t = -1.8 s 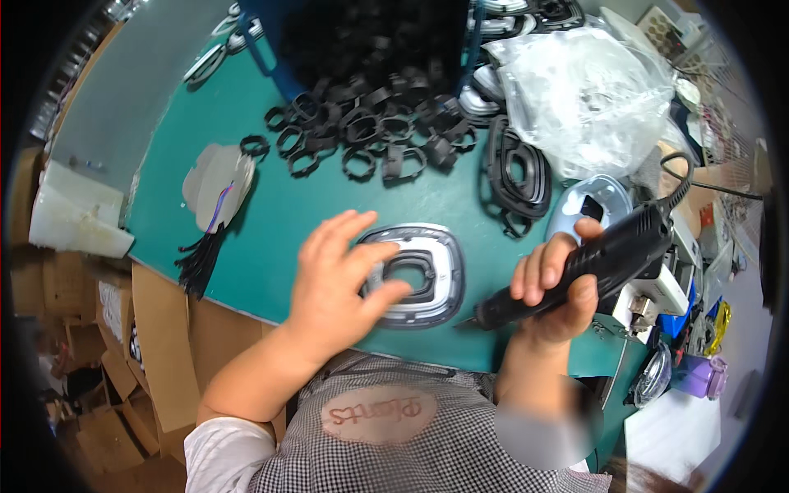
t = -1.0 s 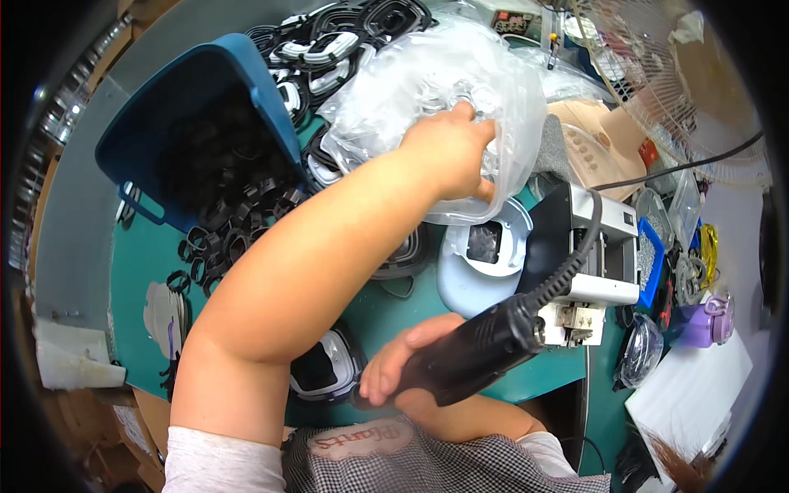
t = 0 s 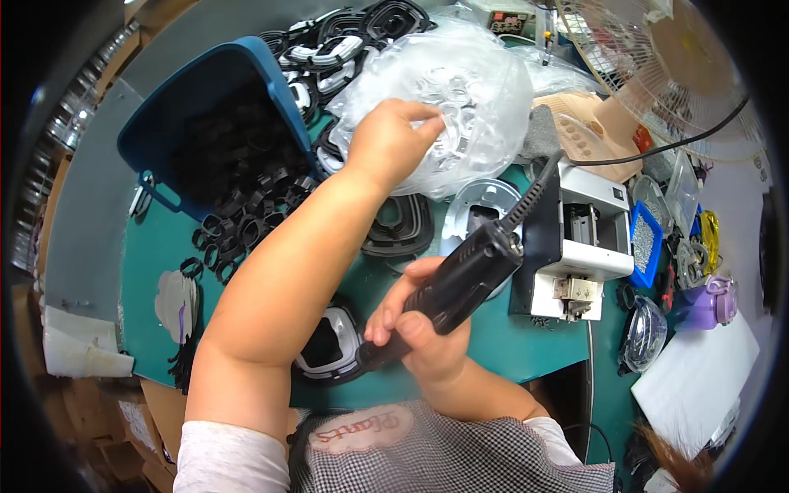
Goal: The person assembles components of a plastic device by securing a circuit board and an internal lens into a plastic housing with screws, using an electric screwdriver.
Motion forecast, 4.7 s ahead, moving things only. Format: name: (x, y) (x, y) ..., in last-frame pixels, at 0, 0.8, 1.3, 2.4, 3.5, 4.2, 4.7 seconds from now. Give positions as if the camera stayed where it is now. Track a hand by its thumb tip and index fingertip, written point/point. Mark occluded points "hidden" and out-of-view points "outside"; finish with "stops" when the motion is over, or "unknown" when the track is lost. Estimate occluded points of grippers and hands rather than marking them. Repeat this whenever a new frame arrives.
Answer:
black electric screwdriver: (450, 291) (442, 283) (440, 296) (375, 297) (385, 294) (396, 298) (402, 291)
black and white plastic housing: (328, 343) (328, 343) (328, 343) (328, 343) (326, 337) (332, 336) (310, 344)
clear plastic lens: (434, 126) (394, 123) (293, 293) (334, 336) (333, 336) (340, 336) (325, 340)
left hand: (440, 123)/(432, 110) (397, 132)/(400, 105) (279, 287)/(280, 272) (319, 335)/(313, 335) (356, 385)/(332, 340) (355, 386)/(337, 341) (256, 282)/(255, 265)
right hand: (398, 321)/(412, 263) (411, 293)/(411, 245) (434, 286)/(429, 241) (355, 284)/(356, 261) (377, 275)/(363, 252) (411, 276)/(379, 244) (404, 271)/(386, 243)

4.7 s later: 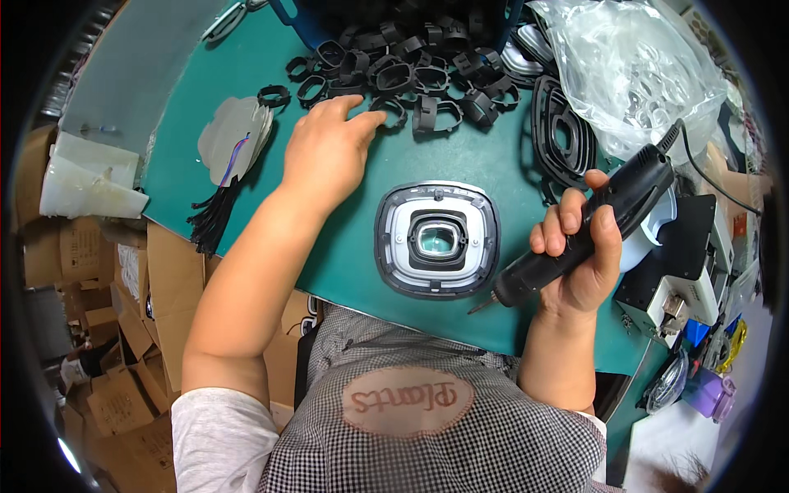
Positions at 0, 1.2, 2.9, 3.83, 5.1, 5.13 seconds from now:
black plastic retaining ring: (388, 115) (448, 240) (446, 240) stops
left hand: (367, 137)/(378, 116) (434, 270)/(425, 254) (438, 270)/(416, 252) (432, 262)/(415, 250) (298, 168)/(273, 119) (283, 160)/(247, 118)
right hand: (611, 212)/(590, 170) (624, 210)/(597, 164) (626, 207)/(600, 164) (621, 216)/(595, 170) (633, 220)/(612, 174) (632, 218)/(612, 173)

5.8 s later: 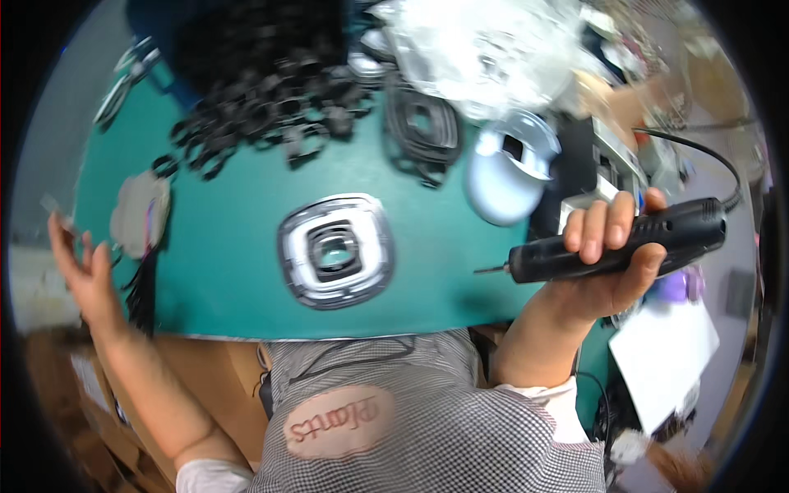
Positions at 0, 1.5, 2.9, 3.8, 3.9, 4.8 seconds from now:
black electric screwdriver: (616, 244) (673, 296) (627, 307) (597, 324) (582, 324) (544, 295)
circuit board with wires: (57, 212) (236, 228) (242, 216) (254, 223) stops
left hand: (95, 244)/(61, 218) (266, 298)/(214, 192) (257, 250)/(224, 191) (411, 329)/(417, 299) (418, 327)/(424, 308) (341, 310)/(339, 266)
right hand: (661, 261)/(650, 183) (697, 353)/(702, 275) (641, 337)/(644, 283) (669, 370)/(665, 286) (663, 374)/(654, 283) (648, 322)/(600, 225)

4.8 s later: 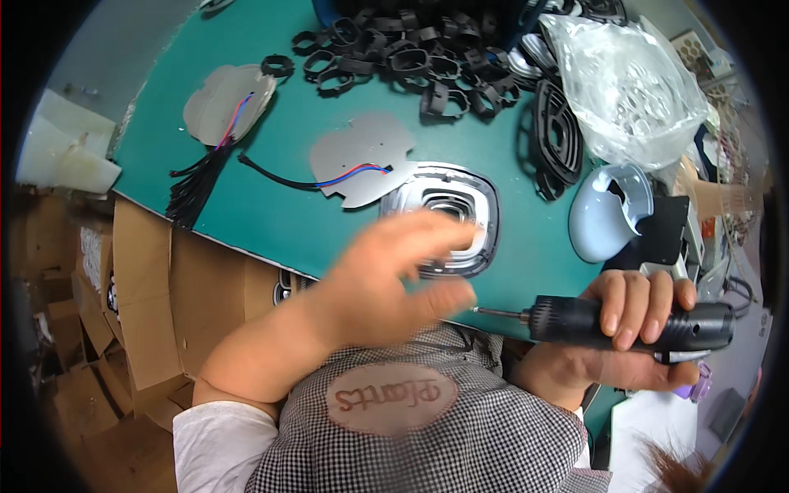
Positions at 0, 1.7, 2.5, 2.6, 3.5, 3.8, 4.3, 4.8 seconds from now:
black electric screwdriver: (631, 324) (641, 270) (636, 253) (642, 258) (626, 237) (625, 231) (626, 232) (621, 227)
circuit board with wires: (361, 158) (453, 217) (449, 208) (427, 185) (454, 217) stops
left hand: (445, 277)/(460, 234) (416, 272)/(453, 174) (413, 272)/(449, 196) (401, 253)/(423, 173) (423, 285)/(461, 221) (425, 281)/(460, 220) (431, 282)/(461, 224) unknown
right hand: (695, 371)/(690, 282) (683, 378)/(700, 234) (686, 346)/(693, 219) (694, 336)/(701, 227) (674, 338)/(674, 198) (663, 338)/(666, 195) (666, 338)/(669, 196) (662, 334)/(663, 190)

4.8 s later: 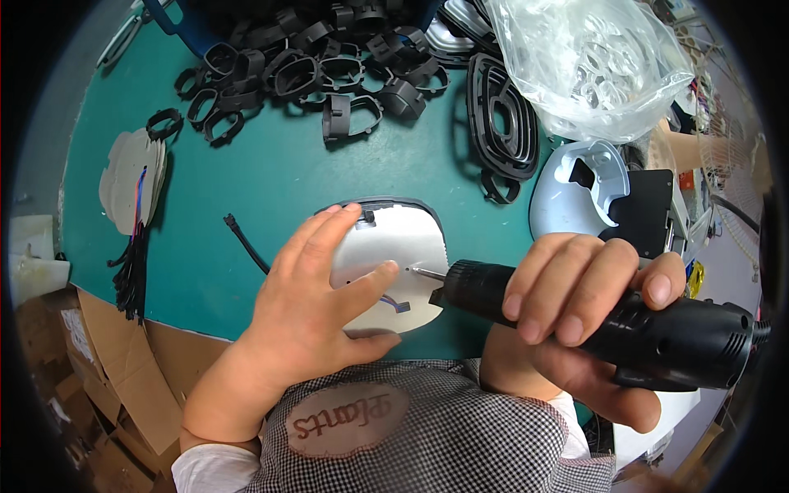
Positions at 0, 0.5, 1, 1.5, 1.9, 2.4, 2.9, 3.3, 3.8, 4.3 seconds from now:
black electric screwdriver: (597, 318) (610, 307) (629, 304) (619, 301) (619, 304) (617, 296) (599, 315) (584, 339) (577, 357) (667, 319)
black and white plastic housing: (397, 205) (397, 205) (397, 205) (397, 205) (397, 205) (397, 205) (397, 205) (397, 205) (390, 203) (392, 249)
circuit board with wires: (388, 268) (387, 267) (384, 268) (389, 267) (370, 264) (378, 267) (387, 269) (386, 270) (385, 264) (391, 265)
right hand: (626, 445)/(668, 277) (641, 430)/(681, 270) (646, 419)/(679, 266) (647, 418)/(681, 266) (663, 412)/(695, 268) (678, 382)/(690, 256) (639, 436)/(672, 273) (598, 469)/(644, 296) (556, 484)/(559, 295) (700, 420)/(727, 268)

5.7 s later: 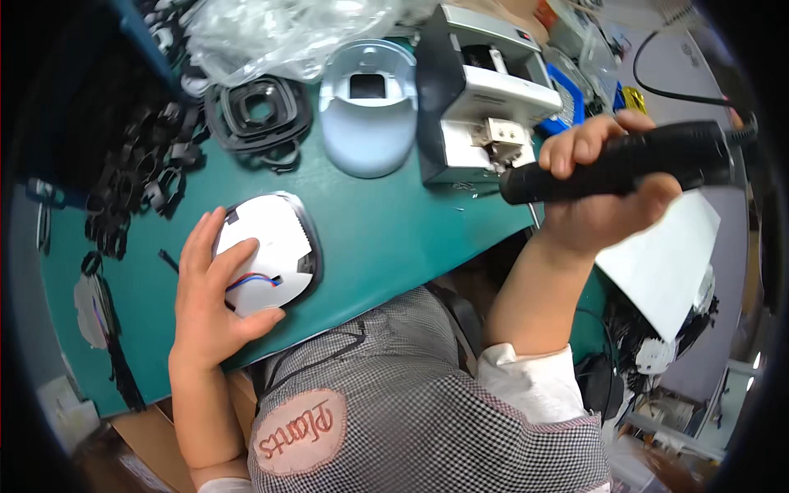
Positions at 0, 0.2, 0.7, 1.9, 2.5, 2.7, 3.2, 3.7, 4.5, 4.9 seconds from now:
black electric screwdriver: (616, 166) (538, 196) (250, 245) (219, 202) (214, 188) (212, 183) (143, 269) (150, 230) (355, 104) (373, 105)
black and white plastic housing: (271, 246) (268, 251) (275, 249) (272, 247) (271, 250) (269, 251) (271, 240) (269, 244) (277, 245) (240, 248)
circuit board with wires: (263, 253) (258, 255) (260, 257) (257, 253) (258, 253) (257, 252) (255, 246) (252, 254) (269, 248) (237, 279)
left hand: (277, 312)/(247, 241) (280, 325)/(220, 216) (274, 305)/(223, 217) (260, 314)/(226, 209) (258, 312)/(228, 211) (259, 313)/(228, 211) (262, 308)/(228, 209) (265, 306)/(228, 207) (294, 303)/(231, 207) (282, 321)/(190, 262)
right hand: (689, 217)/(627, 109) (682, 286)/(577, 86) (372, 426)/(199, 121) (271, 328)/(171, 112) (265, 305)/(196, 102) (254, 293)/(204, 99) (172, 412)/(129, 234) (161, 340)/(153, 174) (439, 49)/(321, 51) (460, 47)/(341, 42)

